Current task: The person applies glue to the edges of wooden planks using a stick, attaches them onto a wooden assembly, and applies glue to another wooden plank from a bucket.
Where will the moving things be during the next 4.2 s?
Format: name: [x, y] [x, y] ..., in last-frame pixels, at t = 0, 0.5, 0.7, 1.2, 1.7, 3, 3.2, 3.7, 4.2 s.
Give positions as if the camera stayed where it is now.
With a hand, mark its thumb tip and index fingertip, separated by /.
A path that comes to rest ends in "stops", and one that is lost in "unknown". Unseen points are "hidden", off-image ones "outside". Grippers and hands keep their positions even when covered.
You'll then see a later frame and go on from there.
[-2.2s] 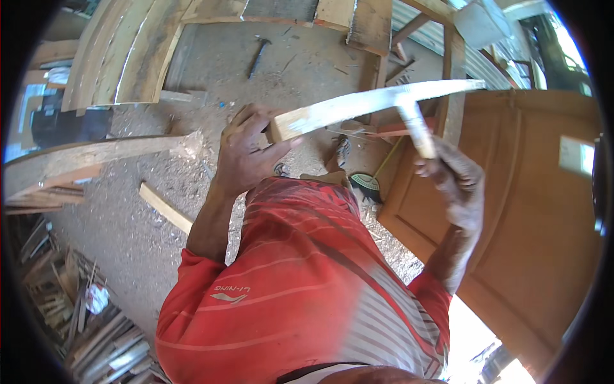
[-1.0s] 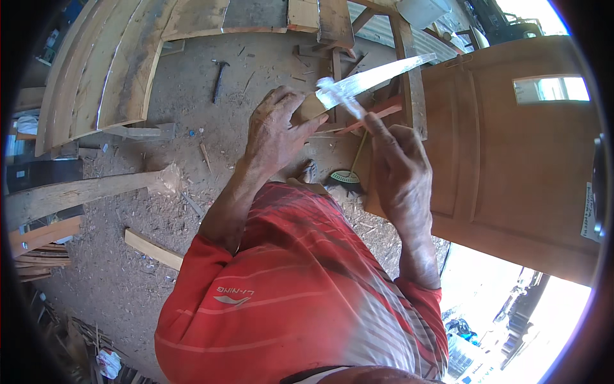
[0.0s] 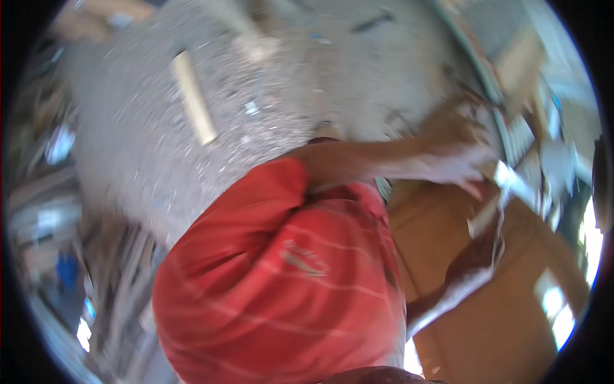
light wooden plank with glued edge: [518, 186] [508, 171] [508, 170] [507, 164] [507, 164] [490, 144] [482, 137] [485, 152] [474, 160]
thin wooden glue stick: [489, 211] [508, 190] [489, 183] [499, 181] [512, 180] [521, 186] stops
left hand: [478, 182]/[477, 161] [460, 162]/[470, 137] [460, 160]/[465, 135] [458, 153]/[461, 129] [456, 148]/[462, 127] [430, 117]/[440, 96] [425, 106]/[427, 80] [394, 106]/[416, 89] [402, 119]/[429, 112]
right hand: [484, 234]/[499, 211] [492, 226]/[509, 203] [476, 223]/[495, 200] [472, 221]/[496, 200] [492, 211]/[510, 195] [512, 199]/[519, 192] [514, 195]/[516, 193] [524, 183]/[514, 181] [513, 188]/[508, 187]

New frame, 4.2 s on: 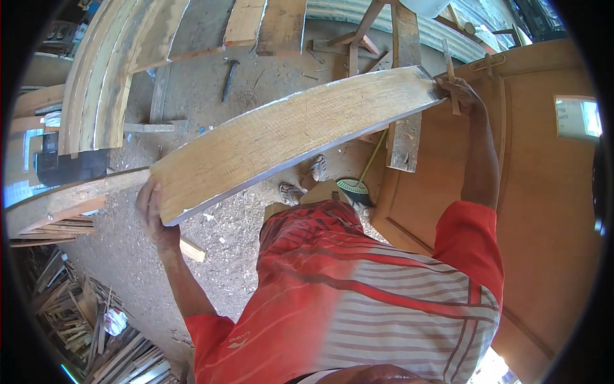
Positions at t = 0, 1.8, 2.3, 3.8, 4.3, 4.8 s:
light wooden plank with glued edge: [299, 130] [370, 0] outside outside [341, 5] [341, 6]
left hand: [169, 196]/[160, 184] [325, 129]/[324, 120] [332, 108]/[330, 105] [338, 119]/[337, 125] [333, 120]/[331, 123] [336, 133]/[335, 136]

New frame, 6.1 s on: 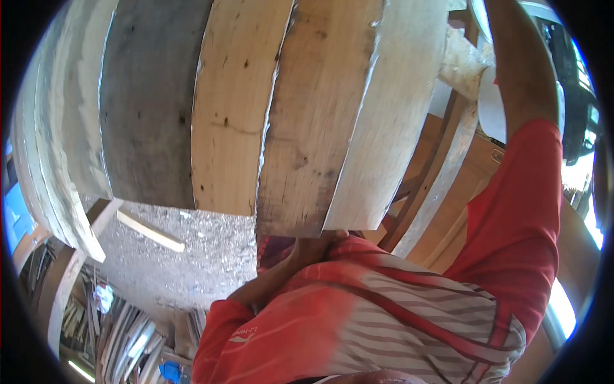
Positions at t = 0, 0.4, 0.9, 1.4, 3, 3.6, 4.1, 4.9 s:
light wooden plank with glued edge: [401, 86] [391, 71] [375, 73] [391, 68] [373, 77] [377, 82] [379, 64] [395, 53]
thin wooden glue stick: hidden hidden hidden hidden [442, 106] [413, 131] [408, 128] [415, 125]
left hand: [337, 240]/[335, 227] [332, 231]/[333, 225] [331, 230]/[330, 223] [334, 232]/[334, 224] [331, 209]/[335, 194] [329, 209]/[335, 193] [325, 209]/[328, 190] [353, 281]/[354, 254]
right hand: outside outside outside outside [424, 121]/[420, 111] [404, 141]/[383, 125] [395, 141]/[375, 126] [394, 150]/[377, 127]

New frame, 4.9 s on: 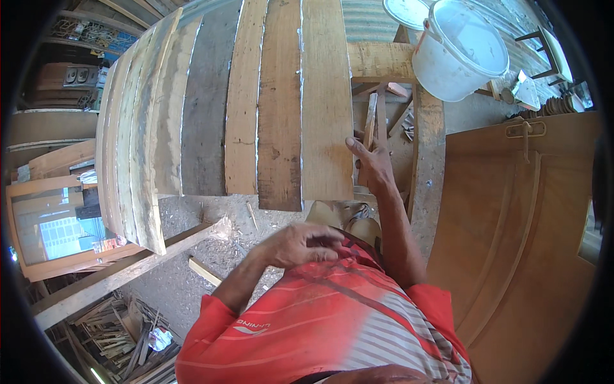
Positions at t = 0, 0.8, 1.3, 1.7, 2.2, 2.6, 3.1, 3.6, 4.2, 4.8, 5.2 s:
light wooden plank with glued edge: [325, 82] [332, 76] [330, 79] [331, 87] [330, 87] [330, 85] [329, 85] [330, 86] [328, 88] [328, 88] [328, 96]
thin wooden glue stick: [370, 123] [386, 129] [378, 129] [378, 127] [381, 127] [379, 124] [378, 126] [379, 125] [471, 126] [491, 101] [380, 138]
left hand: [334, 254]/[340, 235] [368, 132]/[368, 111] [359, 79]/[345, 49] [351, 67]/[338, 38] [355, 63]/[337, 33] [338, 48]/[321, 22] [351, 45]/[349, 38] [352, 49]/[348, 42] [220, 82]/[232, 58] [302, 235]/[307, 228] [305, 213]/[316, 204]
right hand: [348, 142]/[350, 138] [360, 146]/[365, 142] [352, 142]/[362, 140] [347, 144]/[359, 137] [347, 145]/[360, 138] [347, 143]/[358, 136] [347, 145]/[360, 140] [346, 142]/[358, 138] [449, 127]/[445, 127] [459, 97]/[463, 93] [354, 156]/[369, 145]

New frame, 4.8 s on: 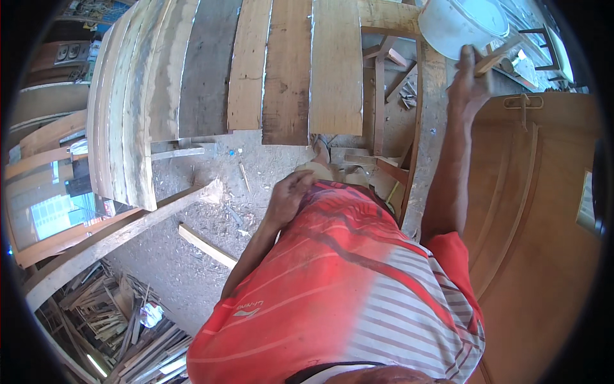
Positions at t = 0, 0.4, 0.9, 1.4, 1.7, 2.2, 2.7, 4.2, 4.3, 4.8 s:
light wooden plank with glued edge: [337, 38] [337, 45] [339, 52] [339, 53] [338, 50] [338, 53] [337, 52] [336, 37] [335, 35] [312, 40]
thin wooden glue stick: [494, 58] [388, 83] [375, 82] [376, 84] [378, 85] [379, 86] [380, 86] [382, 88] [398, 92] [466, 67]
left hand: [306, 176]/[310, 172] [310, 153]/[320, 148] [303, 141]/[304, 134] [306, 143]/[304, 134] [305, 146]/[306, 138] [305, 146]/[305, 137] [306, 145]/[304, 135] [299, 145]/[303, 137] [298, 143]/[302, 135] [268, 181]/[282, 173]
right hand: [465, 49]/[467, 49] [363, 97]/[376, 92] [348, 102]/[356, 97] [348, 102]/[355, 98] [348, 104]/[355, 99] [347, 102]/[354, 98] [347, 102]/[355, 99] [355, 102]/[362, 101] [372, 101]/[378, 100] [439, 81]/[438, 75]

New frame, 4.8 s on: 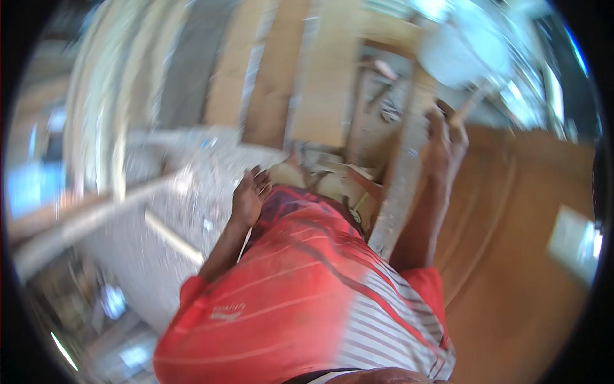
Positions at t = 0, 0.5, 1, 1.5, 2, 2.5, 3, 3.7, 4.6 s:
thin wooden glue stick: [468, 106] [268, 178] [224, 200] [179, 212] [181, 218] [174, 213] [167, 237] hidden [323, 315]
pale wooden plank: [175, 239] [175, 239] [175, 239] [175, 239] [175, 239] [185, 238] [151, 245] [172, 275] [155, 261]
left hand: [245, 173]/[260, 167] [229, 250]/[232, 251] [215, 285]/[226, 282] [193, 278]/[200, 281] [190, 252]/[190, 257] [197, 237]/[186, 241] [155, 244]/[167, 243] [184, 260]/[191, 248] [164, 272]/[159, 252]
right hand: [438, 112]/[438, 105] [268, 199]/[275, 190] [227, 212]/[235, 203] [181, 218]/[185, 211] [181, 220]/[179, 213] [176, 216]/[174, 209] [171, 248]/[168, 234] [175, 289]/[171, 273] [297, 310]/[317, 290]

